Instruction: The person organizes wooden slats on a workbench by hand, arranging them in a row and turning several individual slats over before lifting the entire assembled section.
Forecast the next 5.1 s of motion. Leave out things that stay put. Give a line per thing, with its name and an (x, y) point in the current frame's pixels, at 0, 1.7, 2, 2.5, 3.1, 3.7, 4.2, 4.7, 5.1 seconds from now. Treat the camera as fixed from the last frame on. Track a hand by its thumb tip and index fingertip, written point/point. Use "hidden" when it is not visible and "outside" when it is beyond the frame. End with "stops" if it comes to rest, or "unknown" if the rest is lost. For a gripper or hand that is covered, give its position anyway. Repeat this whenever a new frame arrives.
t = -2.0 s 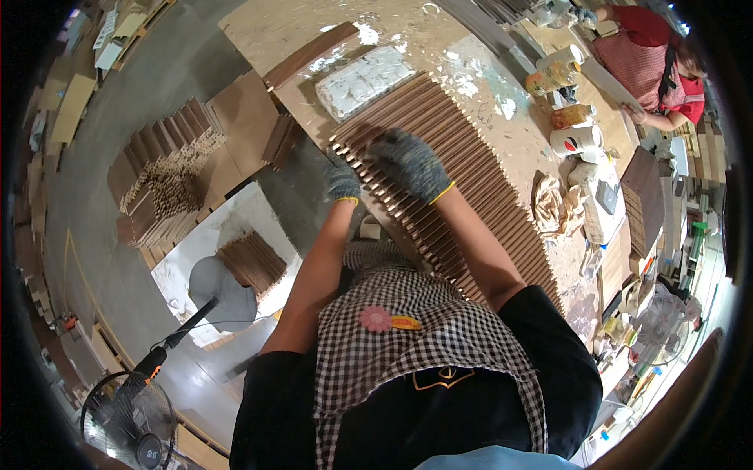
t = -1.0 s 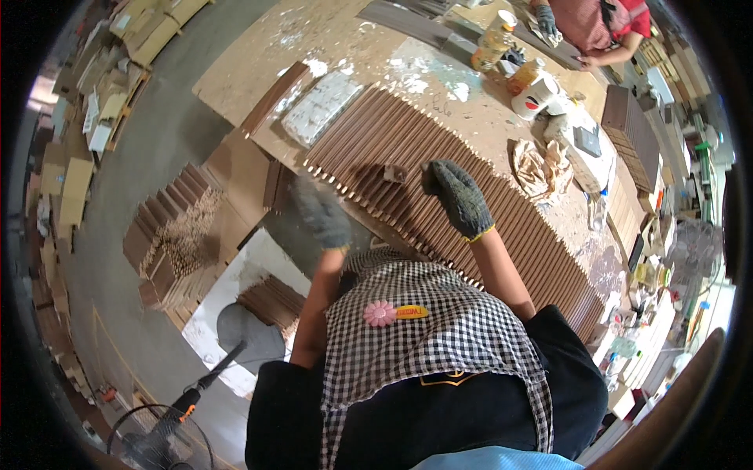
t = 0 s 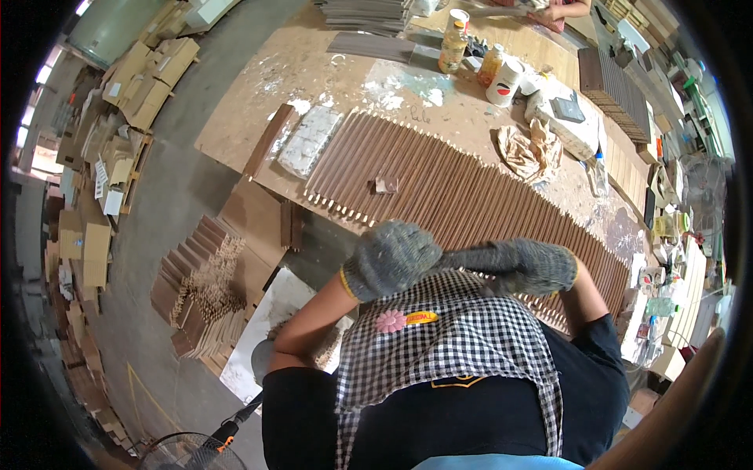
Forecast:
grey knit work glove: (518, 263) (401, 260) (391, 256) (388, 255) (391, 257) (383, 257) (374, 260) (366, 271) (362, 283)
left hand: (428, 265)/(425, 253) (387, 281)/(370, 255) (390, 282)/(374, 252) (390, 280)/(369, 249) (387, 282)/(367, 253) (382, 280)/(363, 253) (378, 283)/(363, 258) (367, 289)/(341, 266) (369, 298)/(342, 275)
right hand: (481, 289)/(452, 258) (622, 322)/(620, 352) (610, 316)/(607, 349) (483, 321)/(477, 342) (436, 314)/(434, 331) (422, 321)/(420, 337) (418, 332)/(415, 347) (410, 341)/(406, 354) (425, 354)/(420, 366)

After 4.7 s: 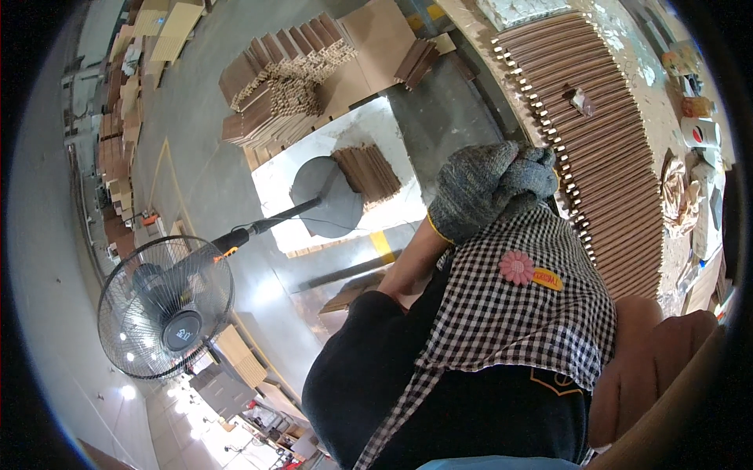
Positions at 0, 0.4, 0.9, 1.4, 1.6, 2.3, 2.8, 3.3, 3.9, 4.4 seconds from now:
grey knit work glove: (533, 174) (520, 182) (520, 203) (551, 239) (542, 230) (536, 216) (522, 199) (465, 207) (451, 188) (452, 186)
left hand: (517, 192)/(513, 147) (511, 201)/(508, 157) (522, 234)/(511, 183) (537, 253)/(548, 220) (532, 244)/(545, 212) (527, 237)/(536, 201) (510, 214)/(513, 184) (467, 216)/(451, 189) (415, 221)/(410, 206) (463, 228)/(439, 201)
right hand: (581, 322)/(555, 324) (582, 346)/(556, 347) (579, 371)/(555, 366) (585, 386)/(564, 378) (591, 376)/(570, 369) (591, 381)/(569, 371) (581, 389)/(560, 376) (569, 274)/(546, 253) (494, 173)/(494, 168) (474, 194)/(471, 151)

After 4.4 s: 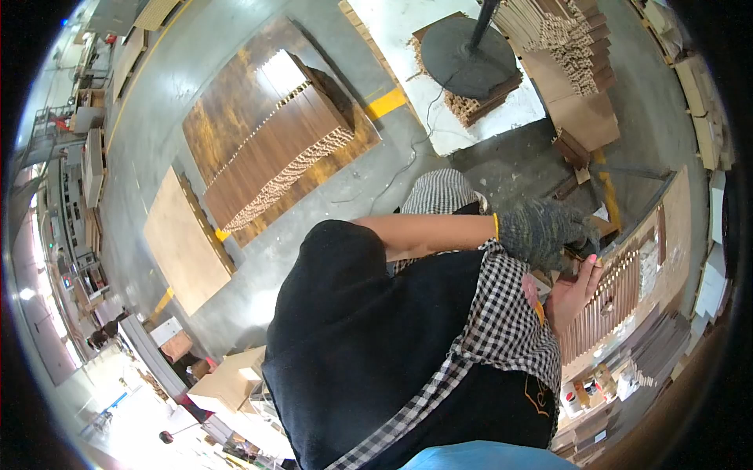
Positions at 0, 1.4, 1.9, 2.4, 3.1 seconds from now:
grey knit work glove: (584, 244) (589, 266) (573, 299) (558, 305) (546, 398)
left hand: (566, 263)/(584, 241) (573, 316)/(591, 310) (534, 341)/(556, 338) (513, 326)/(516, 329) (528, 342)/(523, 344)
right hand: (570, 259)/(595, 253) (580, 275)/(589, 254) (585, 290)/(587, 268) (568, 311)/(579, 291) (552, 412)/(576, 389)

